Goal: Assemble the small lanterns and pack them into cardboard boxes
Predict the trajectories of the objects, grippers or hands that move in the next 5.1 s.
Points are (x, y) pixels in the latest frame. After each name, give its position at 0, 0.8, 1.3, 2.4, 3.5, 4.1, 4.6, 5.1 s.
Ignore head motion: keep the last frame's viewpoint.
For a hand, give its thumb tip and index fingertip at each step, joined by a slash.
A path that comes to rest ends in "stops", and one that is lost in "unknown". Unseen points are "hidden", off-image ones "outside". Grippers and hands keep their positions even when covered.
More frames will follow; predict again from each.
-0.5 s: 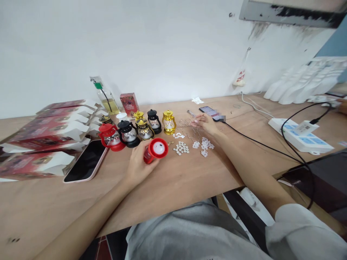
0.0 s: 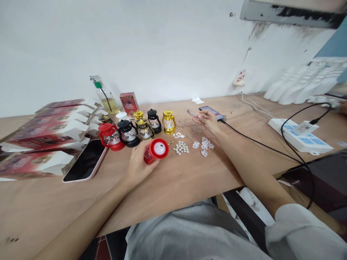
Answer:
right hand: (196, 115)/(201, 114) (208, 112)/(214, 112) (206, 113)/(211, 113) (196, 120)/(201, 119) (212, 133)/(213, 132) (210, 128)/(212, 129) (210, 126)/(211, 126) (209, 125)/(210, 126)

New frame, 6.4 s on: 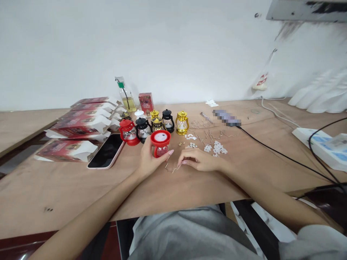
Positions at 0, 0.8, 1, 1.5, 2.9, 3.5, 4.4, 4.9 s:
thin wire lantern handle: (172, 166) (170, 172) (169, 171) (170, 171) (175, 154) (182, 150) stops
left hand: (171, 150)/(162, 139) (158, 138)/(159, 136) stops
right hand: (182, 163)/(179, 168) (176, 178)/(173, 175) (168, 182)/(169, 163) (177, 178)/(168, 176) (170, 171)/(171, 156) (173, 159)/(179, 142) stops

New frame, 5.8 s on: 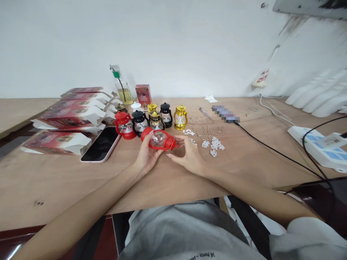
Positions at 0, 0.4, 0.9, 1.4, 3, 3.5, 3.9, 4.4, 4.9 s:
red mini lantern: (158, 140) (153, 136) (160, 138) (168, 136) (162, 130) stops
thin wire lantern handle: (178, 146) (176, 140) (182, 140) (190, 127) hidden hidden hidden hidden hidden
red printed cardboard box: (56, 143) (56, 143) (56, 143) (56, 143) hidden (146, 126) (149, 121) (144, 144) (149, 148)
left hand: (153, 133)/(159, 133) (150, 130)/(153, 129) (153, 131)/(158, 129) (166, 139)/(162, 134) unknown
right hand: (169, 156)/(174, 139) (174, 147)/(180, 136) (177, 145)/(178, 136) (190, 128)/(195, 127) (159, 170)/(155, 152) (173, 159)/(170, 142) (185, 146)/(175, 148) (184, 147)/(170, 150) (167, 150)/(167, 149)

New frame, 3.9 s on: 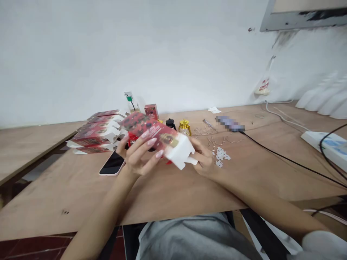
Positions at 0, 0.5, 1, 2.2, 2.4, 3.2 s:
red printed cardboard box: (155, 137) (150, 157) (156, 160) (154, 162) (155, 163) (154, 165)
left hand: (159, 152)/(162, 147) (165, 165)/(173, 151) (169, 174)/(171, 156) (167, 168)/(170, 155) (168, 170)/(171, 157) (170, 171)/(172, 160)
right hand: (189, 157)/(179, 159) (187, 159)/(174, 162) (173, 162)/(173, 161) (179, 162)/(176, 159) (175, 166)/(176, 162) (172, 169)/(175, 156)

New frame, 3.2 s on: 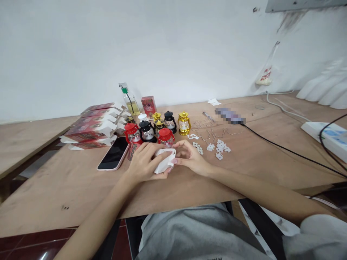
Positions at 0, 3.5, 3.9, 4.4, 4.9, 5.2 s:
red mini lantern: (166, 138) (176, 137) (164, 129) (169, 132) (170, 140) (172, 141)
red printed cardboard box: (153, 159) (172, 157) stops
left hand: (169, 165)/(172, 153) (169, 109)/(167, 118) (165, 110)/(160, 114) (175, 121)/(169, 122) (175, 137)/(165, 134) (175, 141)/(167, 137)
right hand: (172, 162)/(175, 149) (176, 162)/(174, 156) (178, 159)/(168, 152) (177, 159)/(169, 151) stops

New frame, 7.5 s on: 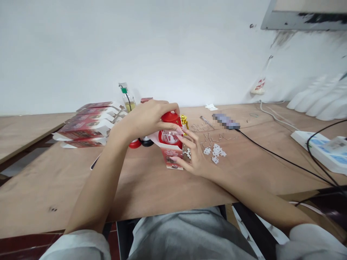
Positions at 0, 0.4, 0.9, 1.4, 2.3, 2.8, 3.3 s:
left hand: (180, 125)/(175, 119) (179, 127)/(173, 121) (175, 140)/(170, 134) (172, 139)/(174, 125) (190, 138)/(185, 134) (191, 122)/(183, 127) (189, 131)/(180, 133)
right hand: (174, 158)/(179, 136) (176, 157)/(176, 134) (176, 156)/(176, 132) (176, 157)/(175, 135) (177, 153)/(190, 128) (177, 151)/(189, 126) (176, 153)/(187, 129)

